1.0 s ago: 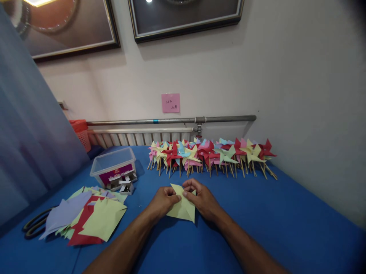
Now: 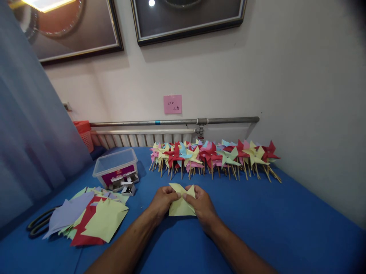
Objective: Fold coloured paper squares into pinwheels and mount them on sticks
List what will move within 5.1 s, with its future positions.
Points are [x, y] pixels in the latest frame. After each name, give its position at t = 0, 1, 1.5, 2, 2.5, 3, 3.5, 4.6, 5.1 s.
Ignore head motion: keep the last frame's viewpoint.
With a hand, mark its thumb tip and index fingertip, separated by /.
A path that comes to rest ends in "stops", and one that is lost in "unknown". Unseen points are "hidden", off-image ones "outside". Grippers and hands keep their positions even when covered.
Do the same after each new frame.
yellow paper pinwheel: [182, 200] [182, 202] [181, 205] [182, 206] [185, 196] [183, 198] [182, 199] [176, 195] [179, 197]
left hand: [182, 193]/[178, 194] [177, 193]/[178, 195] [172, 193]/[179, 190] [173, 193]/[179, 196] [173, 186]/[173, 190] [185, 194]/[176, 198] [186, 194]/[178, 197] [176, 191]/[171, 192] [180, 195]/[177, 194]
right hand: [181, 193]/[185, 189] [180, 194]/[184, 191] [180, 197]/[182, 194] [181, 197]/[182, 195] [186, 188]/[187, 187] [184, 188]/[187, 187] [184, 190]/[187, 187] [182, 196]/[178, 192] [181, 192]/[184, 196]

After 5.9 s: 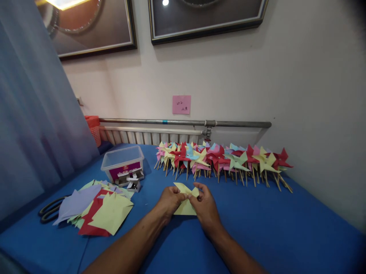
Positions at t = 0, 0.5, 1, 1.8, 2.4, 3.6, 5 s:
yellow paper pinwheel: [186, 199] [186, 199] [177, 190] [181, 190] [184, 190] [188, 197] [188, 196]
left hand: [190, 195]/[183, 196] [190, 196]/[183, 195] [178, 185]/[173, 186] [184, 190]/[179, 190] [186, 193]/[180, 194] [190, 196]/[184, 196] [138, 183]/[135, 187]
right hand: [188, 193]/[192, 183] [188, 193]/[191, 183] [184, 206]/[179, 197] [185, 196]/[187, 202] [186, 199]/[189, 206] [186, 192]/[185, 192] [188, 193]/[187, 193]

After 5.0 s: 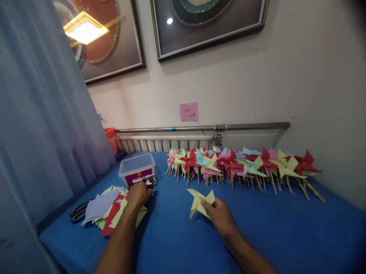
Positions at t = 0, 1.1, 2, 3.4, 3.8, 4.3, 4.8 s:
left hand: [151, 189]/[148, 193] [150, 185]/[151, 189] [174, 210]/[180, 211] [197, 202]/[195, 204] [197, 202]/[196, 205] [195, 201]/[196, 206] [193, 201]/[193, 206]

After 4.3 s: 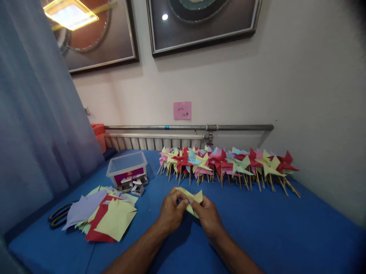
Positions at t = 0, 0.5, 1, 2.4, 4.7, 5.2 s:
yellow paper pinwheel: [192, 201] [191, 201] [190, 202] [187, 204] stops

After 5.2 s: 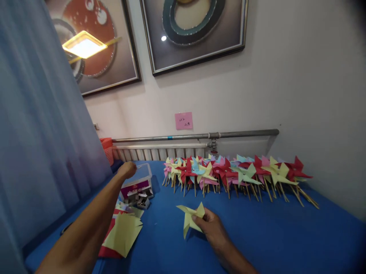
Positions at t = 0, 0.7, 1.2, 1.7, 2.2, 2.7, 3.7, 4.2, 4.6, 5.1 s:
yellow paper pinwheel: [192, 217] [197, 214] [196, 214] [197, 213] [197, 213] [198, 214] [198, 214] [198, 213] stops
left hand: [139, 169]/[139, 169] [177, 193]/[175, 195] [195, 215]/[192, 218] [194, 216]/[192, 220] [193, 216]/[192, 219] [192, 216]/[192, 218] [194, 216]/[192, 220] stops
right hand: [190, 214]/[191, 213] [194, 210]/[195, 207] [194, 211]/[197, 209] [195, 210]/[197, 209] [195, 211]/[196, 209] [195, 211]/[197, 209] [196, 210]/[196, 209] [195, 210]/[197, 209] [195, 211]/[198, 209] [196, 209]/[198, 206]

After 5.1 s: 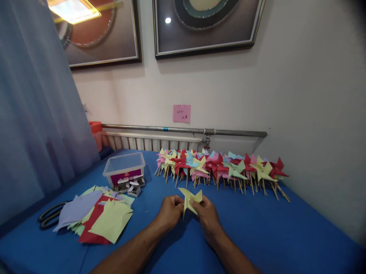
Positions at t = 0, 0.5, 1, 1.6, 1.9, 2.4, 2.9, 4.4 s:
yellow paper pinwheel: [190, 200] [199, 195] [193, 187] [196, 186] [200, 182] [197, 183] [221, 170] [216, 171]
thin wooden stick: hidden [186, 206] [184, 198] [190, 200] [192, 200] [191, 199] [221, 184] [216, 184]
small metal pin: hidden hidden [192, 187] [196, 186] [200, 182] [197, 183] hidden hidden
left hand: [188, 204]/[185, 208] [184, 208]/[183, 210] [181, 204]/[181, 208] [190, 206]/[185, 208] [189, 207]/[185, 209] [187, 207]/[186, 212] [186, 211]/[187, 215] [178, 200]/[179, 205]
right hand: [188, 198]/[190, 196] [197, 193]/[199, 192] [203, 188]/[201, 192] [188, 199]/[189, 205] [192, 196]/[194, 202] [191, 197]/[191, 202] [218, 183]/[214, 184] [204, 188]/[203, 196]

